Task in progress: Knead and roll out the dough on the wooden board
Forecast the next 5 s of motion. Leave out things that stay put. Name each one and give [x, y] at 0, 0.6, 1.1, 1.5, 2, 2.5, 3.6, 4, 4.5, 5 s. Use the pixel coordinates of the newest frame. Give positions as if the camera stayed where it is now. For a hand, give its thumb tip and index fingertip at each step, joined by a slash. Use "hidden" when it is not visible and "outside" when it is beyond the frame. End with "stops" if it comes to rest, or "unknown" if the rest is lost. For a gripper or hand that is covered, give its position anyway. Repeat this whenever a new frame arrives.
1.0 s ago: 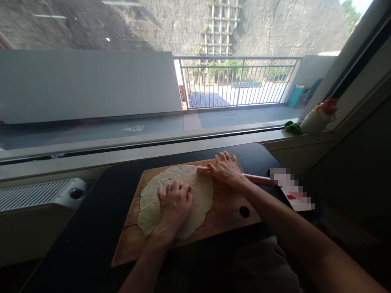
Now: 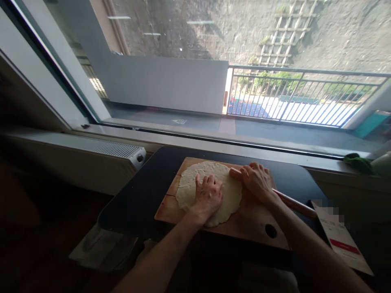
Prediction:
wooden rolling pin: [269, 192] [275, 192] [274, 204] [274, 202] [274, 202] [273, 193] [262, 179] [260, 179] [261, 187] [262, 186]
left hand: [220, 190]/[221, 189] [220, 188]/[222, 187] [219, 189]/[221, 188] [220, 189]/[222, 188] [220, 189]/[222, 187] [220, 189]/[222, 187] [219, 189]/[221, 188] [218, 189]/[221, 188] [218, 190]/[221, 189] [203, 166]/[204, 167]
right hand: [242, 168]/[245, 170] [247, 171]/[249, 167] [239, 186]/[244, 175] [239, 182]/[246, 171] [241, 177]/[246, 169] [242, 175]/[245, 173] [239, 165]/[243, 173] [232, 161]/[235, 161] [231, 164]/[234, 162] [237, 166]/[238, 169]

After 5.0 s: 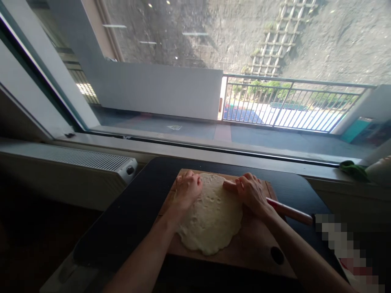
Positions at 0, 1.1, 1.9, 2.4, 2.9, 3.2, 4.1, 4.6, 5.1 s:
wooden rolling pin: [265, 201] [250, 188] [249, 198] [267, 204] [270, 220] [270, 217] [281, 223] [278, 218] [275, 219]
left hand: [201, 180]/[201, 181] [199, 183]/[200, 183] [199, 185]/[200, 185] [200, 185]/[201, 184] [200, 185]/[200, 185] [199, 185]/[201, 184] [209, 202]/[212, 197] stops
right hand: [237, 179]/[238, 182] [219, 175]/[223, 170] [219, 176]/[221, 173] [247, 190]/[246, 193] [230, 190]/[232, 183] [232, 189]/[234, 182] [244, 197]/[248, 202] [238, 194]/[240, 183] [235, 204]/[241, 189]

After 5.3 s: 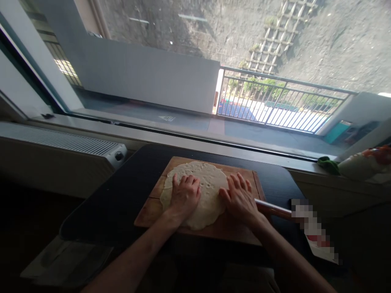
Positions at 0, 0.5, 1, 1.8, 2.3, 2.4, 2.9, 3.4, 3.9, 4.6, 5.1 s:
wooden rolling pin: [257, 204] [257, 196] [259, 206] [259, 200] [288, 214] [281, 209] [287, 208] [261, 156] [251, 152] [253, 148] [256, 149]
left hand: [200, 188]/[202, 183] [199, 188]/[201, 184] [200, 187]/[202, 183] [201, 188]/[203, 180] [224, 206]/[227, 200] [224, 206]/[227, 200] [223, 206]/[226, 200] [217, 203]/[220, 202] [217, 204]/[219, 202] [217, 204]/[220, 201] [217, 204]/[221, 199]
right hand: [223, 188]/[228, 176] [224, 181]/[228, 174] [224, 178]/[228, 170] [229, 184]/[230, 176] [264, 207]/[254, 194] [263, 207]/[253, 194] [261, 205]/[251, 196] [241, 179]/[243, 181] [235, 180]/[236, 179] [239, 173]/[238, 173] [241, 167]/[239, 168]

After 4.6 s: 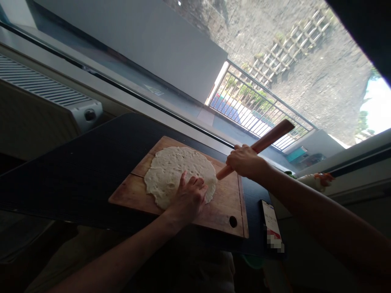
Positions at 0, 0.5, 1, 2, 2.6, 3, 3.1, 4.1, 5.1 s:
wooden rolling pin: [253, 151] [253, 152] [247, 149] [214, 127] [216, 129] [216, 126] [216, 126] [227, 139] [252, 173]
left hand: [206, 194]/[208, 191] [205, 194]/[210, 190] [205, 194]/[210, 189] [170, 165]/[173, 158] [170, 163]/[175, 156] [171, 164]/[175, 156] stops
right hand: [233, 169]/[232, 169] [235, 164]/[233, 165] [225, 166]/[229, 163] [196, 144]/[198, 142] [201, 143]/[203, 141] [200, 144]/[201, 140] [200, 144]/[201, 140] [204, 164]/[209, 160] [228, 193]/[230, 193]

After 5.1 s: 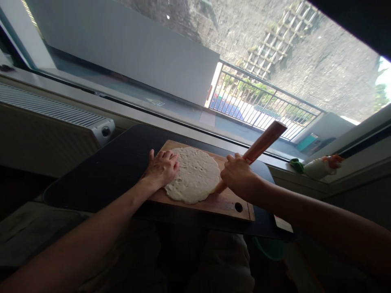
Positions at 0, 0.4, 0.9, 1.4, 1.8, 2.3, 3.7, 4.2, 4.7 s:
wooden rolling pin: [247, 160] [271, 184] [275, 200] [276, 193] [262, 181] [255, 171] [260, 180] [262, 185] [262, 186]
left hand: [179, 163]/[179, 157] [181, 164]/[183, 153] [209, 191]/[215, 187] [210, 190]/[216, 183] [212, 184]/[216, 176] [214, 180]/[218, 173] [217, 176]/[219, 171] stops
right hand: [228, 180]/[230, 180] [245, 188]/[241, 189] [244, 197]/[241, 194] [246, 193]/[243, 191] [245, 183]/[241, 181] [242, 176]/[235, 169] [244, 181]/[239, 179] [245, 184]/[241, 182] [245, 185]/[240, 181]

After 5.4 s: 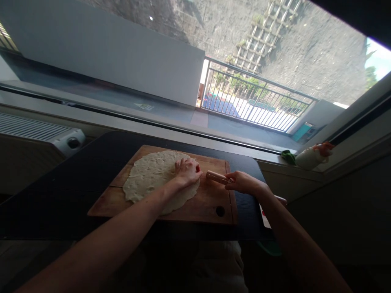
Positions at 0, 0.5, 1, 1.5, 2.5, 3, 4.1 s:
wooden rolling pin: [246, 188] [246, 187] [247, 188] [247, 190] [241, 175] [238, 168] [222, 141]
left hand: [201, 172]/[198, 172] [200, 174]/[198, 174] [200, 175]/[199, 174] [199, 176]/[199, 171] [196, 185]/[198, 184] stops
right hand: [227, 188]/[224, 185] [227, 188]/[225, 186] [227, 189]/[225, 186] [227, 189]/[226, 186] [215, 176]/[216, 175] [214, 172]/[213, 168] [205, 161]/[206, 160]

